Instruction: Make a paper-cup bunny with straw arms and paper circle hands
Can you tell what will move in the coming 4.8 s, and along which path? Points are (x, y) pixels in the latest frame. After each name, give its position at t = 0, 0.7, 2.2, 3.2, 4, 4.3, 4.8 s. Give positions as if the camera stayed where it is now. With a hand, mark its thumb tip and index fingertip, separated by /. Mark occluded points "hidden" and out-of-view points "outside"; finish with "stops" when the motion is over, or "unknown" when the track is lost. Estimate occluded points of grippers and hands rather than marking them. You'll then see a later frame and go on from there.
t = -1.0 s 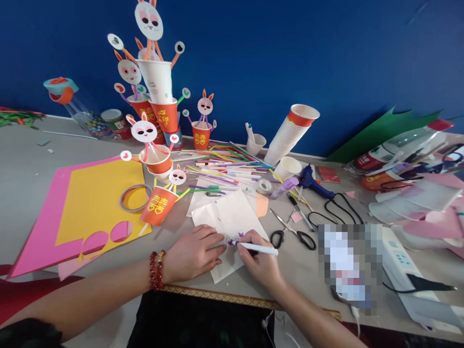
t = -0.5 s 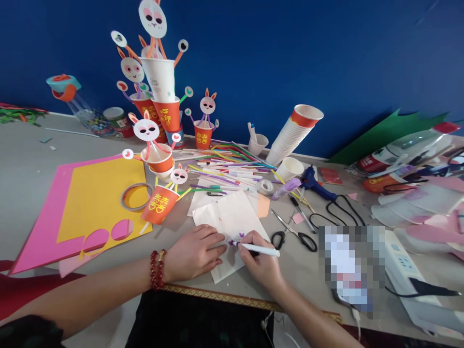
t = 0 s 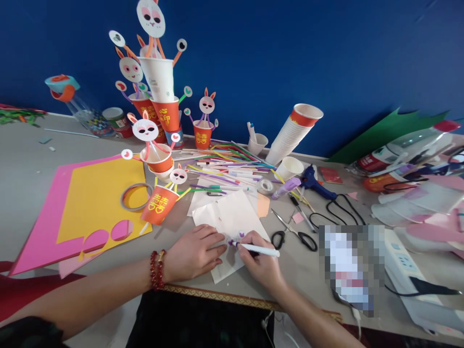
white marker with purple tip: (257, 248) (256, 248) (298, 265) (264, 264) (285, 250) (264, 209) (243, 168)
left hand: (221, 259)/(227, 249) (221, 260)/(227, 249) (220, 250)/(221, 249) (246, 271)/(252, 254) (260, 229)/(273, 214) (241, 201)/(241, 203) (231, 179)/(235, 178)
right hand: (241, 243)/(243, 250) (242, 245)/(243, 252) (281, 256)/(273, 256) (256, 261)/(251, 264) (260, 238)/(259, 247) (261, 215)/(254, 208) (270, 240)/(266, 242)

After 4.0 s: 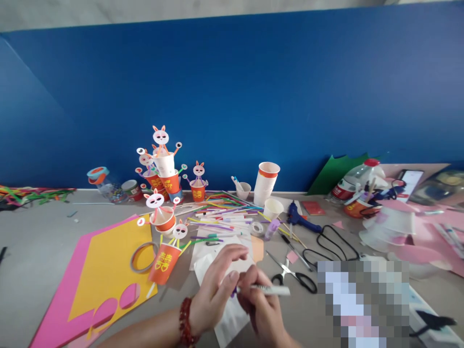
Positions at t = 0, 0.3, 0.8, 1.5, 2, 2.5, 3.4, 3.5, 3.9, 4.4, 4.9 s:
white marker with purple tip: (262, 290) (250, 253) (232, 216) hidden hidden hidden hidden hidden hidden hidden hidden
black-handled scissors: (288, 272) (288, 272) (288, 272) (288, 272) (288, 272) (288, 272) (291, 279) (292, 280) (293, 289) (243, 290) (246, 289)
small white paper piece with purple hearts: (236, 289) (236, 289) (236, 289) (236, 288) (237, 284) (238, 284) (234, 270) (232, 268) (229, 265) (231, 268) (234, 271)
left hand: (238, 273)/(248, 259) (230, 249)/(231, 251) (223, 228)/(227, 226) (233, 303)/(236, 283) (235, 290)/(237, 281) (235, 292)/(237, 285) (233, 267)/(228, 264) (232, 265)/(227, 263) (228, 261)/(224, 261) (228, 265)/(222, 266) (232, 268)/(223, 269)
right hand: (245, 283)/(248, 292) (245, 261)/(242, 254) (263, 285)/(262, 289) (249, 290)/(242, 283) (249, 292)/(242, 285) (250, 293)/(243, 286) (293, 288)/(298, 288) (297, 291)/(302, 295) (289, 294)/(287, 293) (249, 306)/(244, 307) (249, 308)/(245, 309)

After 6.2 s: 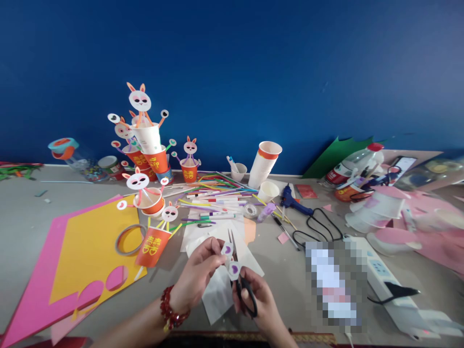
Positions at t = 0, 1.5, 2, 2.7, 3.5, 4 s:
black-handled scissors: (239, 270) (241, 275) (243, 276) stops
small white paper piece with purple hearts: (231, 260) (226, 264) (224, 263) (222, 261) stops
right hand: (243, 290)/(238, 291) (245, 294)/(247, 296) (246, 295)/(249, 295) (247, 294)/(251, 295) (245, 296)/(258, 295) (245, 295)/(259, 295)

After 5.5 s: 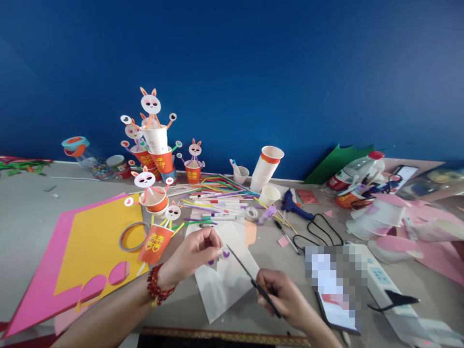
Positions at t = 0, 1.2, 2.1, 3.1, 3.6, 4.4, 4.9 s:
black-handled scissors: (252, 280) (241, 251) (257, 239) (240, 268) (240, 268) (243, 273) (244, 275)
small white paper piece with purple hearts: (220, 256) (228, 263) (227, 247) (224, 241) stops
left hand: (223, 249)/(216, 249) (233, 262)/(234, 263) (229, 253)/(224, 260) (226, 248)/(225, 253) (227, 248)/(226, 254) (226, 250)/(222, 256) (226, 250)/(221, 255)
right hand: (252, 296)/(268, 297) (239, 267)/(244, 258) (242, 251)/(250, 251) (238, 285)/(243, 287) (239, 286)/(243, 288) (243, 290)/(247, 291) (244, 290)/(251, 291)

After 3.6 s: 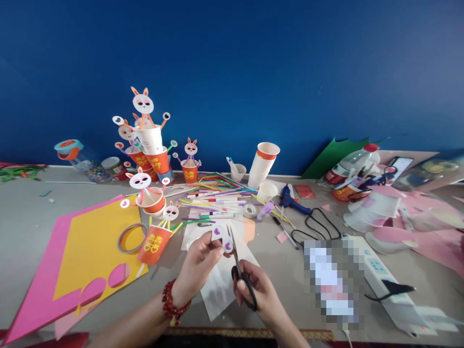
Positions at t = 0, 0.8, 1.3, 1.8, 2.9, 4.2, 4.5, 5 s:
black-handled scissors: (239, 265) (242, 270) (243, 271) (244, 273) stops
right hand: (237, 283)/(242, 285) (241, 286)/(246, 287) (242, 287)/(250, 288) (242, 290)/(253, 289) (245, 291)/(258, 290) stops

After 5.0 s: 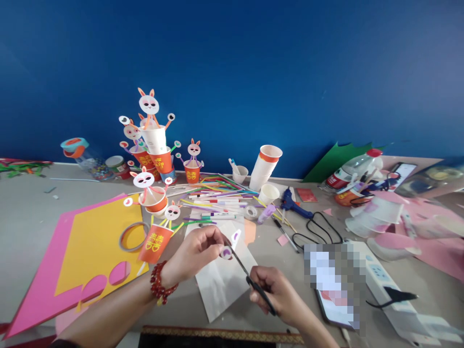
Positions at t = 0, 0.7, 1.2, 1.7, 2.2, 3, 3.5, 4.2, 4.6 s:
black-handled scissors: (248, 276) (248, 275) (248, 276) (247, 279) (239, 284) (238, 286) (242, 285) (237, 265) (238, 268)
small white paper piece with purple hearts: (233, 242) (234, 240) (235, 239) (232, 240) (221, 252) (217, 256) (216, 245) (226, 245) (227, 246)
left hand: (224, 247)/(222, 250) (224, 247)/(221, 249) (225, 247)/(222, 248) (223, 245)/(219, 247) (207, 244)/(209, 248) (218, 249)/(217, 252) (216, 240)/(215, 244) (223, 242)/(222, 247) (222, 241)/(219, 247)
right hand: (246, 294)/(262, 293) (247, 294)/(262, 293) (247, 294)/(263, 292) (243, 292)/(260, 293) (237, 294)/(254, 298) (248, 298)/(252, 290) (246, 307)/(255, 294) (238, 278)/(237, 283) (239, 283)/(237, 286)

